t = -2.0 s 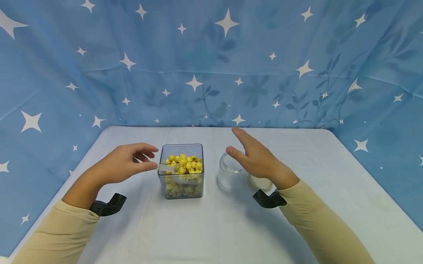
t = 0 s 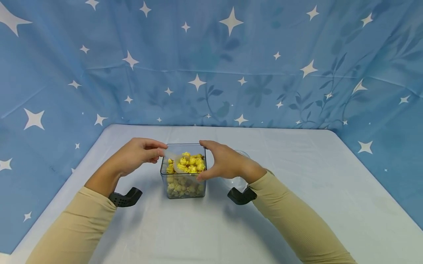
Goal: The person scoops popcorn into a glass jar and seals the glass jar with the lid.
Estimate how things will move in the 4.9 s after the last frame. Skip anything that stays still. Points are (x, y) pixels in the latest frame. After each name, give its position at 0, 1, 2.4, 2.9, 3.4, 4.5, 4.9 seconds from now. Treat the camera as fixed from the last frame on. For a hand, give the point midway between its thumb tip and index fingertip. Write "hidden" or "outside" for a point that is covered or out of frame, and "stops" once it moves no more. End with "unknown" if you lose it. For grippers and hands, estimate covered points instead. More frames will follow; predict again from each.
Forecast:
translucent plastic scoop: (180, 164) (179, 162) (179, 164) (176, 160) (177, 154) (186, 144) (199, 144)
left hand: (167, 150) (160, 148) (160, 150) (156, 146) (154, 142) (162, 133) (174, 132)

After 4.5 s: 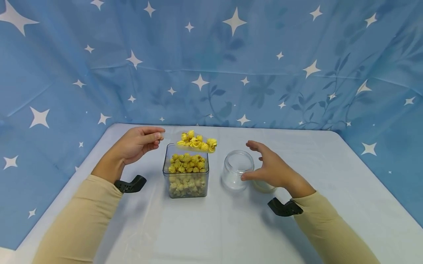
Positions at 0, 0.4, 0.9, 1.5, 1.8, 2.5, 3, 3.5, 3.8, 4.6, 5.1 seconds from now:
translucent plastic scoop: (188, 144) (201, 144) (212, 144) (217, 148) (217, 149) (219, 147) (218, 146) (209, 140) (197, 138) (165, 136) (165, 140)
left hand: (165, 133) (176, 132) (187, 132) (195, 135) (198, 136) (201, 135) (200, 134) (188, 129) (173, 127) (142, 123) (153, 122)
right hand: (247, 159) (246, 163) (245, 164) (245, 164) (245, 164) (245, 164) (245, 164) (245, 158) (235, 152) (204, 156) (203, 157)

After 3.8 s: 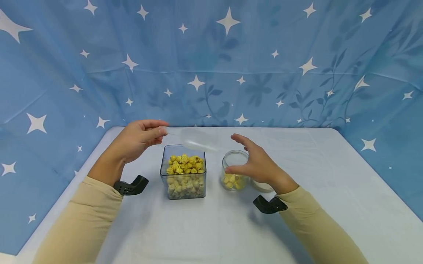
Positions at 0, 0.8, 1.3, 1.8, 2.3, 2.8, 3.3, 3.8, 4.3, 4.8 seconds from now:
translucent plastic scoop: (193, 139) (161, 138) (160, 142) (173, 155) (180, 163) (176, 161) stops
left hand: (168, 128) (137, 126) (149, 124) (166, 135) (175, 146) (171, 147) (175, 148) (171, 144) (171, 144) (165, 144)
right hand: (231, 152) (200, 157) stops

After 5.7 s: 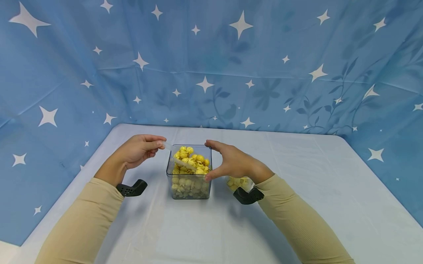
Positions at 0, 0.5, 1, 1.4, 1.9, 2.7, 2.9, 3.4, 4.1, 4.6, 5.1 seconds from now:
translucent plastic scoop: (182, 159) (182, 157) (180, 152) (180, 151) (181, 149) (203, 141) (210, 142) (221, 147) (226, 150) stops
left hand: (166, 141) (164, 139) (162, 137) (162, 136) (164, 135) (182, 128) (189, 128) (201, 131) (211, 134) stops

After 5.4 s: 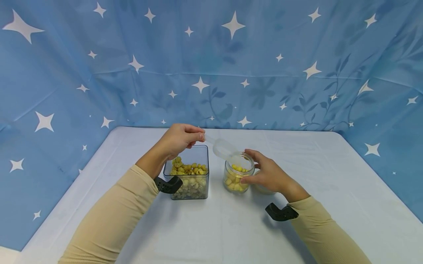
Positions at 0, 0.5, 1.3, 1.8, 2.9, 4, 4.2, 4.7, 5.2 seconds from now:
translucent plastic scoop: (222, 148) (220, 147) (198, 144) (174, 145) (168, 155) (180, 170) (180, 171) (177, 167) (177, 167)
left hand: (208, 134) (204, 133) (178, 129) (155, 128) (161, 132) (178, 158) (176, 160) (170, 155) (170, 153)
right hand: (246, 164) (246, 165) (245, 160) (225, 154) (202, 159) unknown

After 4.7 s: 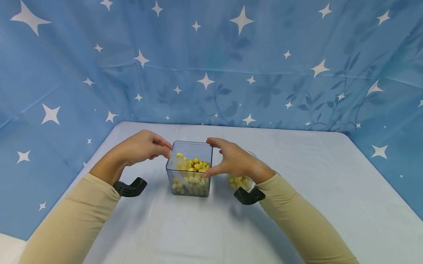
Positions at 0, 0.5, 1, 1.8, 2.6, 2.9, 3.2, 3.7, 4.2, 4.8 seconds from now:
translucent plastic scoop: (181, 164) (181, 164) (184, 163) (187, 165) (187, 162) (186, 159) (186, 155) (184, 152) (186, 157) (183, 151)
left hand: (175, 152) (174, 150) (177, 149) (182, 151) (178, 145) (174, 142) (172, 140) (169, 139) (171, 141) (165, 137)

